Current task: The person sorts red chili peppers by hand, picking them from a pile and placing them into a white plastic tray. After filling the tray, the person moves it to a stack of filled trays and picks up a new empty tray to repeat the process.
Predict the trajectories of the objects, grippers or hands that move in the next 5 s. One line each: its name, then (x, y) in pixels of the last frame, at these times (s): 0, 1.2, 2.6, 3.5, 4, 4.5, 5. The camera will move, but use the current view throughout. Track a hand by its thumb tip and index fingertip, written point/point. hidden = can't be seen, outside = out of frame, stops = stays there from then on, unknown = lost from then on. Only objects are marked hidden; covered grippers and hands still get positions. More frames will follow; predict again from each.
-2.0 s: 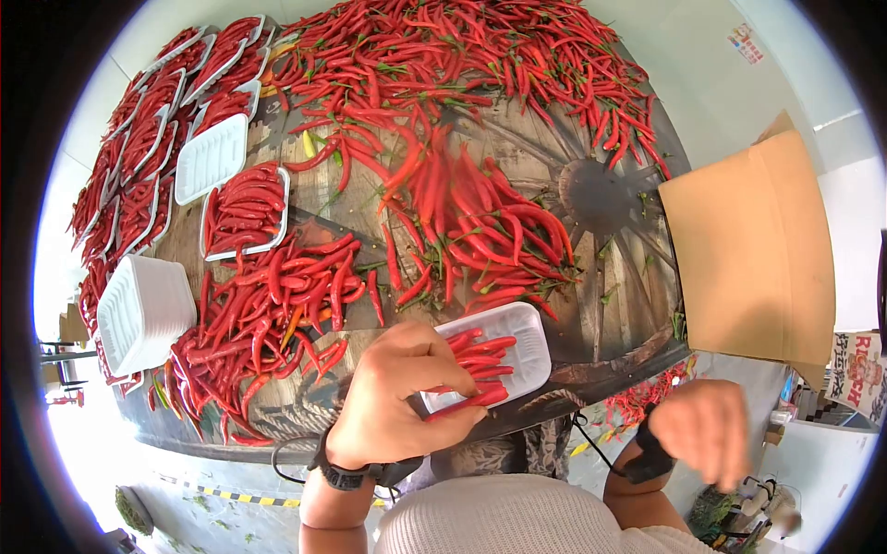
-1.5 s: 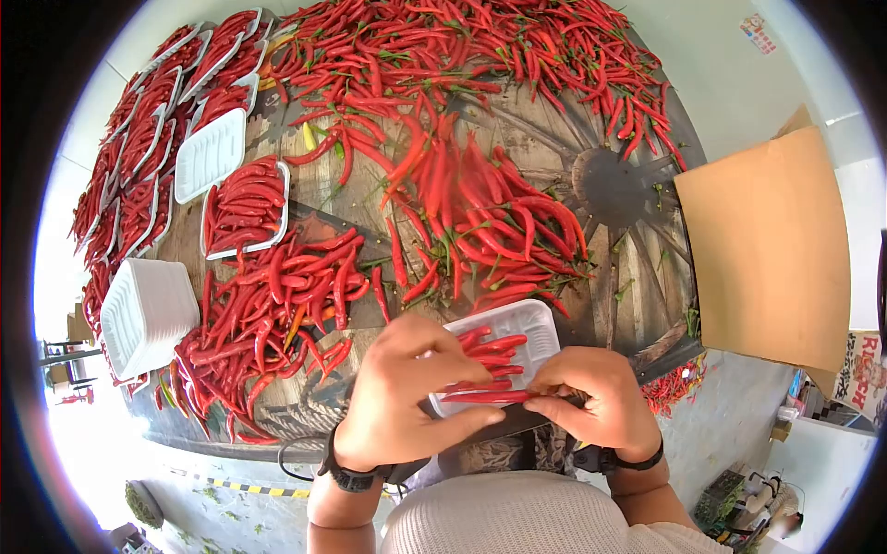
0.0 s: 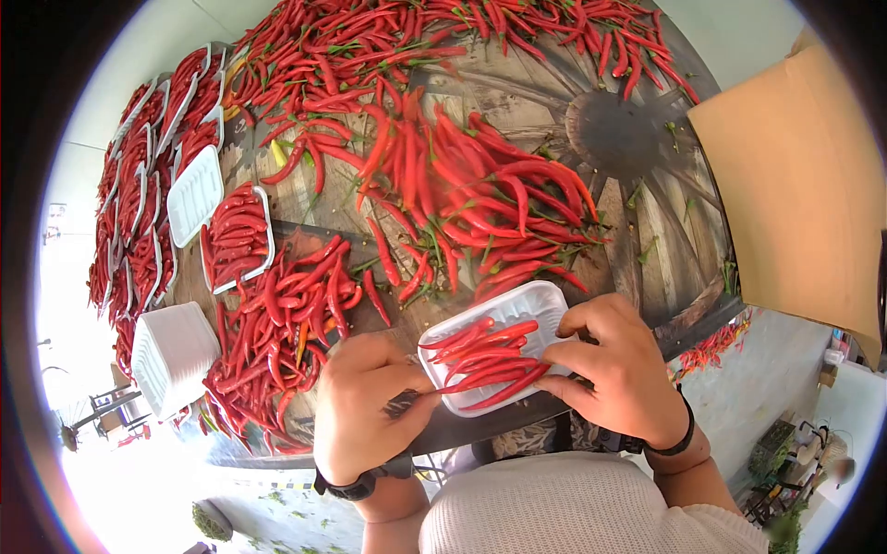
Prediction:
white plastic tray: (495, 348) (496, 352) (492, 354) (498, 359) (490, 367) stops
left hand: (427, 401)/(423, 391) (448, 410)/(448, 398) (452, 392)/(446, 376) (471, 399)/(464, 324) (455, 370)/(434, 323) (454, 371)/(434, 329) (454, 370)/(433, 330)
right hand: (551, 384)/(558, 357) (548, 387)/(557, 369) (544, 384)/(531, 366) (567, 314)/(573, 282) (562, 256)/(551, 237) (573, 259)/(572, 245) (570, 265)/(568, 233)

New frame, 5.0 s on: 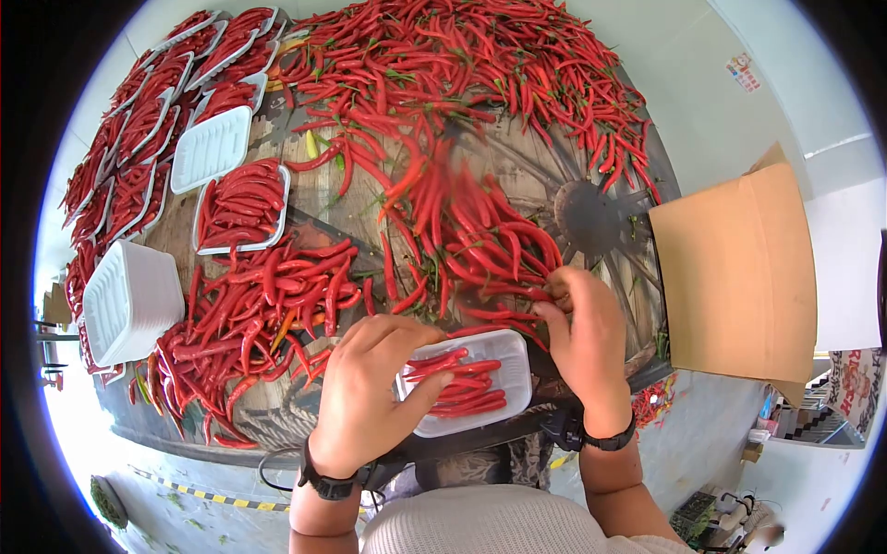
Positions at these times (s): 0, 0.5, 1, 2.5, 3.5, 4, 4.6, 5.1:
red chili pepper: (518, 291) (492, 381) (464, 388) (470, 400) (470, 400) (470, 400) hidden hidden
red chili pepper: hidden (476, 328) (476, 328) (476, 328) (480, 332) (474, 332) (452, 368) (467, 383)
green chili stem: hidden hidden hidden hidden hidden hidden (492, 362) (509, 400)
left hand: (441, 378)/(433, 337) (437, 370)/(429, 339) (434, 365)/(426, 341) (441, 373)/(436, 341) (439, 372)/(438, 345) (445, 371)/(433, 339) (447, 381)/(442, 359) (448, 385)/(448, 366)
right hand: (539, 312)/(544, 285) (513, 395)/(520, 370) (492, 405)/(500, 381) (531, 342)/(532, 325) (518, 334)/(519, 317) (515, 340)/(518, 327) (492, 374)/(504, 356) (501, 407)/(511, 388)

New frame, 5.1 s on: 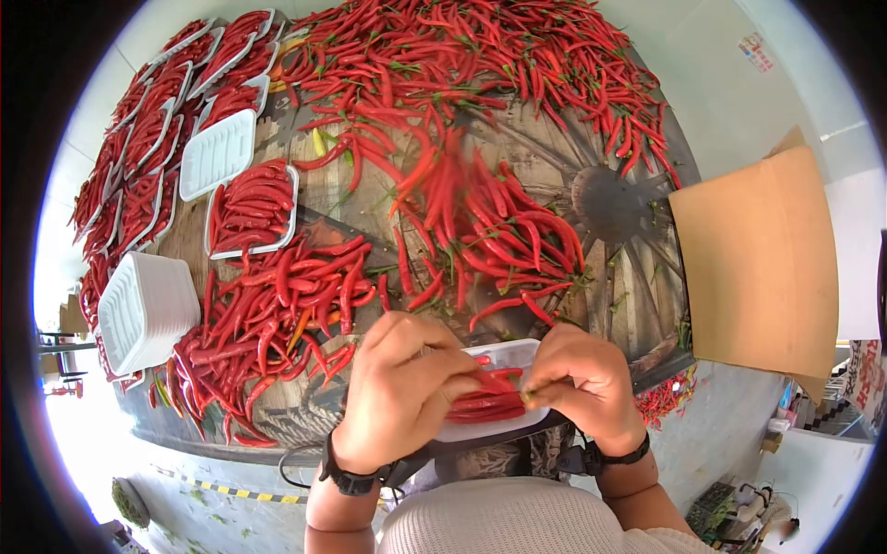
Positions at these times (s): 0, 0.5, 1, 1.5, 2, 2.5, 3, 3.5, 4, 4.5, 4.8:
curved red chili pepper: (493, 306) (493, 306) (493, 306) (493, 306) (490, 310) (744, 303) hidden hidden hidden hidden hidden
red chili pepper: (538, 309) (538, 309) (538, 309) (538, 309) (538, 309) (538, 309) (538, 309) (526, 308) (538, 301) (554, 295) (551, 358)
red chili pepper: hidden hidden hidden hidden hidden hidden hidden hidden hidden (562, 294) (543, 345)
left hand: (465, 381)/(465, 364) (471, 386)/(467, 369) (464, 379)/(457, 360) (445, 359)/(440, 345) (439, 354)/(429, 344) (436, 356)/(426, 346) (437, 352)/(425, 343) stops
right hand: (519, 404)/(529, 385) (763, 412)/(717, 442) (502, 382)/(507, 368) (506, 371)/(515, 363) (507, 317)/(506, 301) (736, 314)/(746, 309) (841, 278)/(844, 271) (531, 322)/(543, 304) (543, 309)/(547, 294) (547, 319)/(560, 300) (563, 339)/(552, 304)

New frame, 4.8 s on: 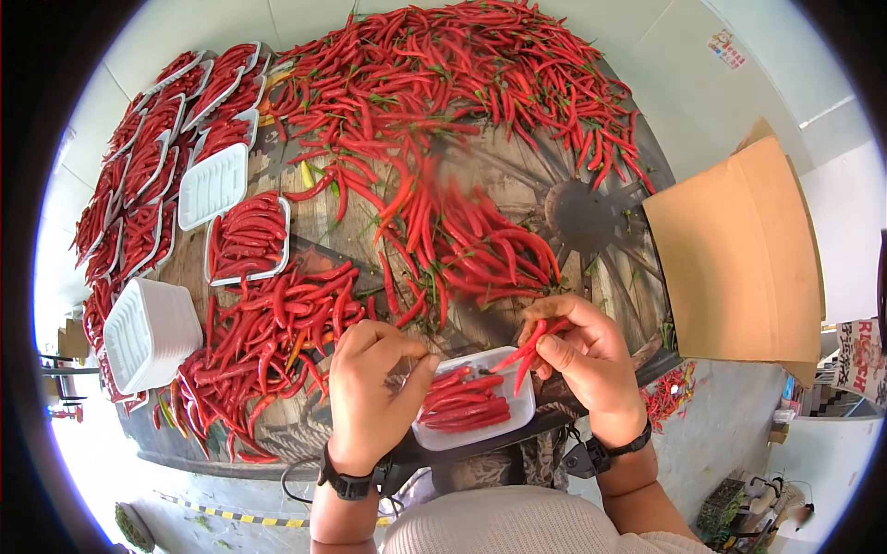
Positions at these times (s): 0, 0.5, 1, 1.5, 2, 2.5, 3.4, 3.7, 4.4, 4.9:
red chili pepper: (527, 363) (471, 376) (480, 368) (465, 383) (440, 389) (452, 380) hidden hidden hidden hidden
red chili pepper: (518, 352) (443, 375) (302, 299) hidden hidden hidden hidden hidden hidden hidden
red chili pepper: hidden hidden hidden hidden hidden (510, 291) (494, 293) (465, 324) (454, 408) (454, 416)
left hand: (427, 363)/(415, 353) (451, 381)/(432, 346) (297, 329)/(286, 327) (358, 339)/(339, 324) (409, 348)/(412, 332) (428, 361)/(433, 337) (437, 372)/(429, 339) (436, 365)/(424, 336) (451, 396)/(448, 380) (453, 409)/(447, 392)
right hand: (536, 344)/(525, 314) (497, 382)/(493, 359) (506, 375)/(504, 345) (495, 388)/(498, 373) (464, 384)/(462, 370) (482, 379)/(468, 359) (518, 287)/(517, 262) (501, 343)/(501, 332) (458, 395)/(468, 378) (466, 398)/(467, 386)

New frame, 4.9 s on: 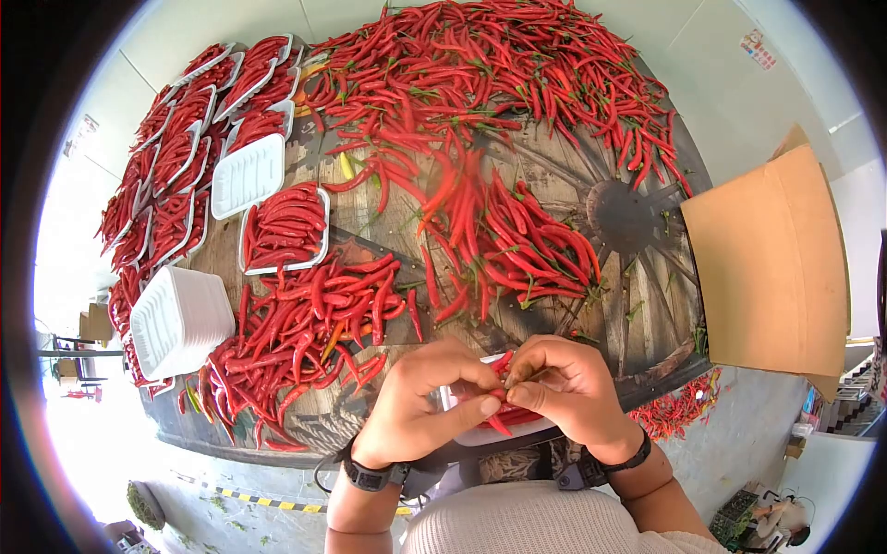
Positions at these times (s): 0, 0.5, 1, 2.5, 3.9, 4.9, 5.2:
left hand: (492, 405)/(486, 388) (503, 421)/(495, 409) (495, 408)/(495, 389) (489, 391)/(483, 353) (486, 377)/(476, 353) stops
right hand: (506, 396)/(507, 383) (540, 405)/(536, 396) (676, 493)/(644, 474) (553, 306)/(553, 292) unknown

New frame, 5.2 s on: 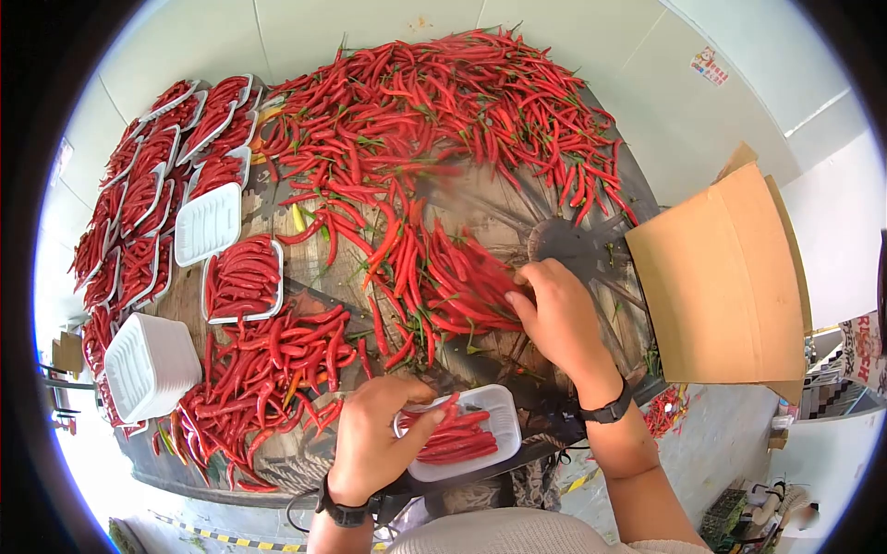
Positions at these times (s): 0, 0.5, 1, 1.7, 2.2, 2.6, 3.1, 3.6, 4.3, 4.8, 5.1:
red chili pepper: (513, 284) (659, 294) hidden hidden hidden hidden hidden hidden hidden hidden hidden
red chili pepper: hidden hidden hidden hidden hidden (496, 318) (453, 405) (456, 419) (442, 407) (443, 424) (439, 427)
green chili stem: hidden hidden hidden hidden hidden hidden (493, 403) (493, 419) (609, 318) hidden hidden
right hand: (515, 296)/(523, 279) (655, 301)/(672, 282) (829, 297)/(837, 292) (492, 310)/(499, 301) (513, 310)/(521, 297) (511, 317)/(518, 306) (484, 412)/(492, 396) (482, 422)/(494, 412) (619, 337)/(614, 325) (478, 432)/(475, 418) (470, 435)/(466, 423)

